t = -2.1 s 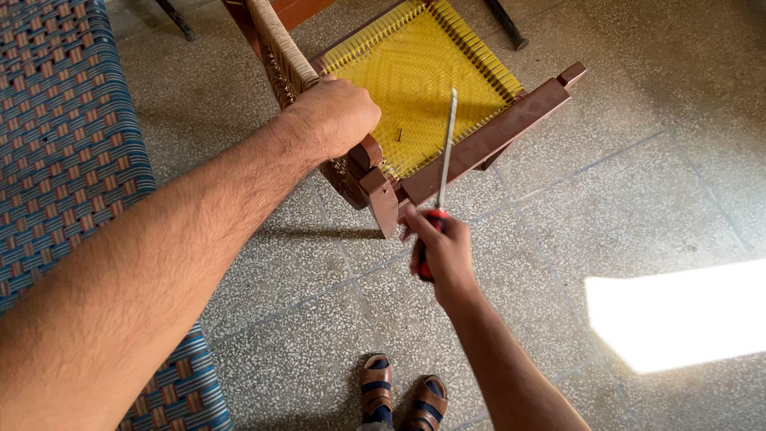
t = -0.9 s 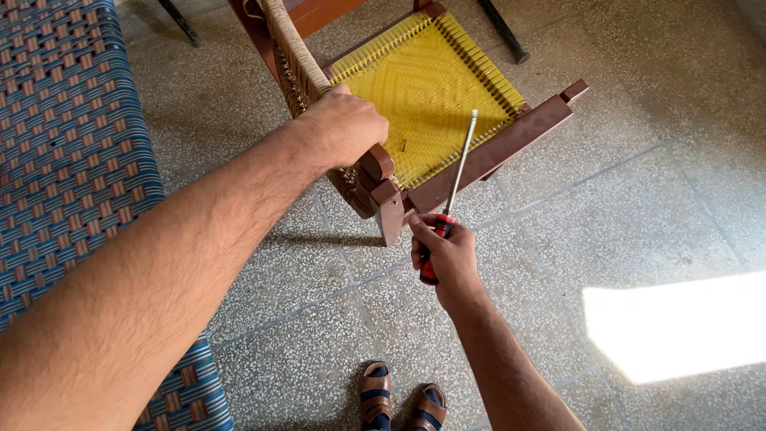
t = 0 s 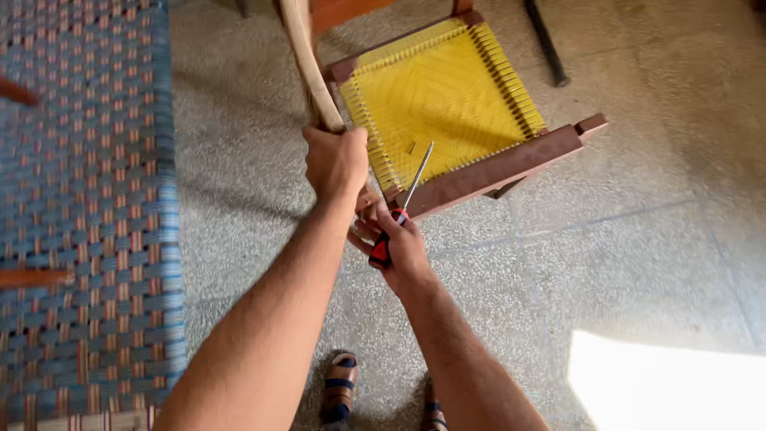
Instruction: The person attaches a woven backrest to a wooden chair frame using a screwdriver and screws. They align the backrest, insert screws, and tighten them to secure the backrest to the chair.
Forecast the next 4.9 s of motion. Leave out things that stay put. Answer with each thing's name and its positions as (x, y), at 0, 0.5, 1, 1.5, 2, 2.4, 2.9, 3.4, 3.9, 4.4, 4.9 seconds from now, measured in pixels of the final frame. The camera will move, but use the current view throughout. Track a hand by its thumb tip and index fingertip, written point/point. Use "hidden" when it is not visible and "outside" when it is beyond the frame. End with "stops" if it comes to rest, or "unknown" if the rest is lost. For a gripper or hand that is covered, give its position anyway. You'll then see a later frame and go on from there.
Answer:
red and black screwdriver: (402, 212) (404, 198) (422, 269) (412, 204) (410, 185) (412, 260) (422, 267) (420, 266) stops
tan woven backrest: (314, 81) (313, 60) (311, 57) (313, 57) (315, 62) (311, 56) (305, 44) (307, 46) (303, 48) (305, 45) (303, 42)
left hand: (358, 139)/(324, 134) (361, 117)/(337, 121) (360, 111)/(343, 116) (360, 108)/(344, 116) (360, 109)/(344, 117) (359, 105)/(344, 115) (353, 103)/(343, 115) stops
right hand: (383, 204)/(373, 209) (381, 196)/(371, 198) (430, 298)/(418, 282) (387, 206)/(381, 219) (382, 181)/(377, 192) (403, 278)/(399, 281) (431, 277)/(417, 281) (428, 272)/(408, 279) (424, 272)/(406, 278) (415, 273)/(402, 283) (412, 274)/(412, 288)

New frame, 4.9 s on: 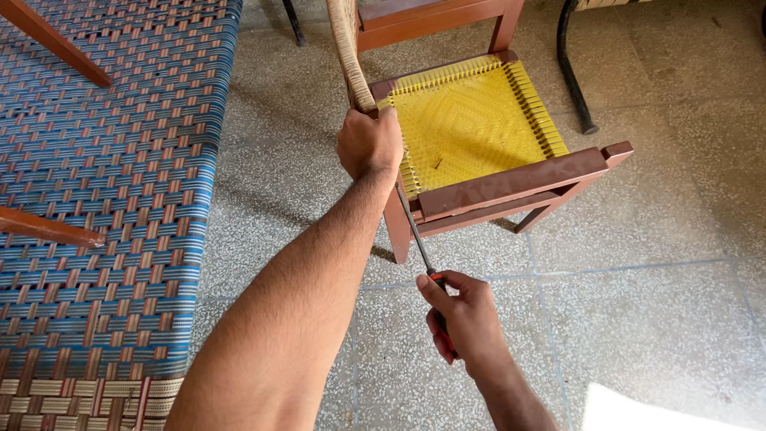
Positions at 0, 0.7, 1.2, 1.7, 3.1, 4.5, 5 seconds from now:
red and black screwdriver: (429, 269) (430, 275) (430, 271) (431, 276) (431, 276) (454, 236) (442, 200)
tan woven backrest: (351, 57) (360, 68) (353, 70) (351, 70) (358, 80) stops
right hand: (422, 279)/(420, 296) (442, 274)/(413, 284) (438, 285)/(417, 288) (426, 286)/(437, 289) (452, 293)/(426, 299) (423, 232)/(415, 243) (410, 189)/(403, 192)

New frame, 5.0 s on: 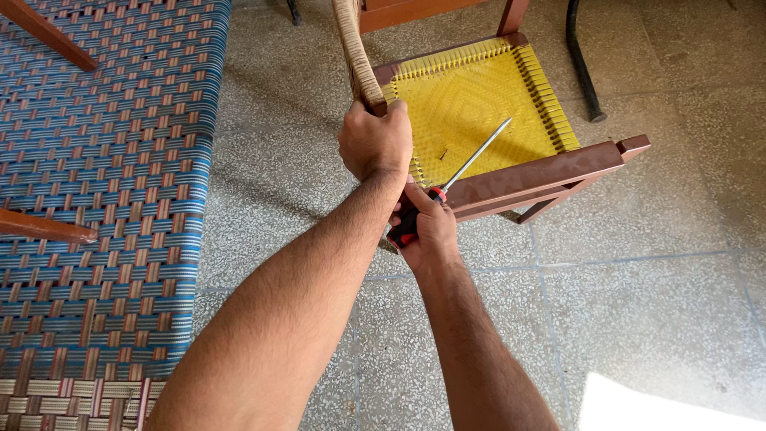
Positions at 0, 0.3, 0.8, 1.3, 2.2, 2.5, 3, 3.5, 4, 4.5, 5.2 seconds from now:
red and black screwdriver: (444, 190) (449, 180) (450, 192) (450, 196) (482, 221) (487, 205) (467, 177) (167, 266) outside outside outside
tan woven backrest: (358, 56) (355, 60) (354, 58) (351, 58) (341, 78) (374, 94) (296, 149) (87, 398) outside outside outside
small dark screw: hidden hidden hidden hidden (435, 203) (445, 190) (418, 175) hidden hidden hidden hidden
left hand: (397, 106)/(383, 111) (393, 108)/(381, 111) (394, 106)/(379, 107) (393, 110)/(383, 113) (375, 159)/(363, 153) (360, 183)/(360, 179) (237, 308)/(248, 278) outside outside outside outside
right hand: (410, 179)/(403, 182) (402, 184)/(404, 188) (406, 181)/(405, 186) (403, 189)/(403, 193) (442, 217)/(437, 221) (451, 201)/(447, 205) (423, 186)/(424, 186) (167, 304)/(170, 300) outside outside outside

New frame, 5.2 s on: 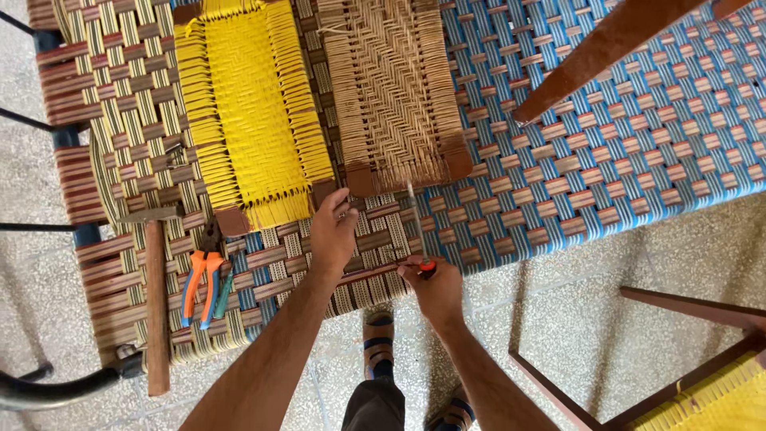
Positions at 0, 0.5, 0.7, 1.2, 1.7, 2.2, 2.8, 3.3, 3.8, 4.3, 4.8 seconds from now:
red and black screwdriver: (423, 249) (638, 252) outside outside outside (747, 314) (438, 270) (462, 260) (463, 275) (499, 353) (499, 353)
left hand: (355, 210)/(344, 190) (482, 256)/(483, 235) (658, 341)/(657, 317) outside outside (626, 359)/(624, 345) (371, 331)/(374, 319) (358, 328)/(362, 314) (348, 352)/(349, 329) outside unknown
right hand: (401, 267)/(408, 260) (609, 279)/(617, 265) outside outside outside (742, 353)/(746, 361) (444, 295)/(459, 292) (481, 281)/(481, 262) (501, 303)/(520, 260) unknown

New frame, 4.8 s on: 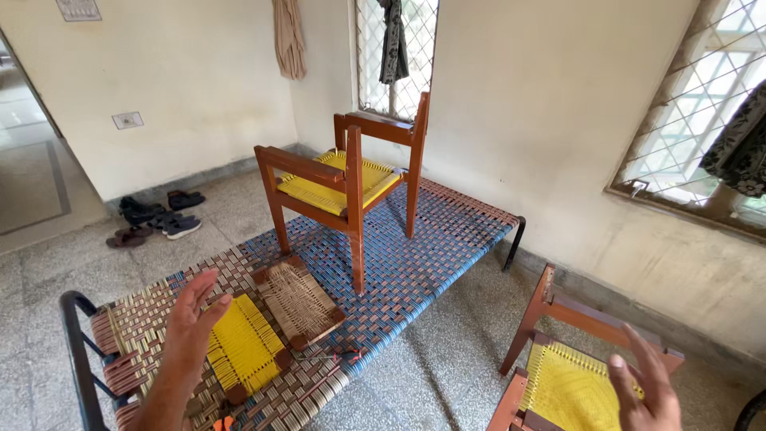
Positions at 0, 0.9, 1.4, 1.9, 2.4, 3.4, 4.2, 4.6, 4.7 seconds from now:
tan woven backrest: (298, 302) (298, 302) (298, 302) (298, 302) (298, 302) (298, 302) (267, 278) (269, 260) (269, 262)
left hand: (226, 299)/(213, 276) (352, 207)/(358, 184) (341, 239)/(342, 214) (185, 310)/(172, 287) (61, 388)/(40, 368) (233, 304)/(227, 301) (258, 305)/(254, 303) (282, 292)/(280, 277) (287, 295)/(286, 278)
right hand: (613, 360)/(627, 330) outside outside (556, 330)/(567, 300) (415, 292)/(419, 268) (276, 309)/(282, 293) (273, 313)/(268, 304) (288, 302)/(292, 289) (289, 303)/(293, 291)

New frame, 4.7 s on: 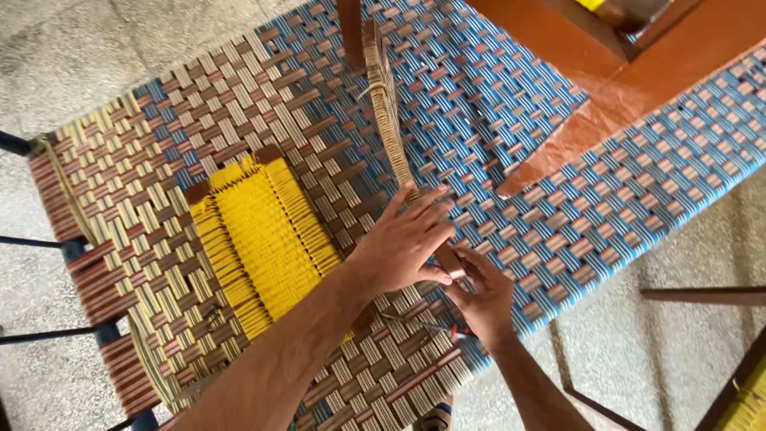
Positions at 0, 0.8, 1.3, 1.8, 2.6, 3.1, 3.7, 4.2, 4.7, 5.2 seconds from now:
tan woven backrest: (395, 144) (412, 183) (420, 178) outside outside outside outside outside outside outside
left hand: (452, 286)/(449, 225) (455, 290)/(460, 226) (472, 295)/(468, 242) outside outside outside outside outside outside outside
right hand: (443, 281)/(455, 249) (437, 341)/(433, 336) (435, 345)/(436, 339) outside outside outside outside outside outside outside

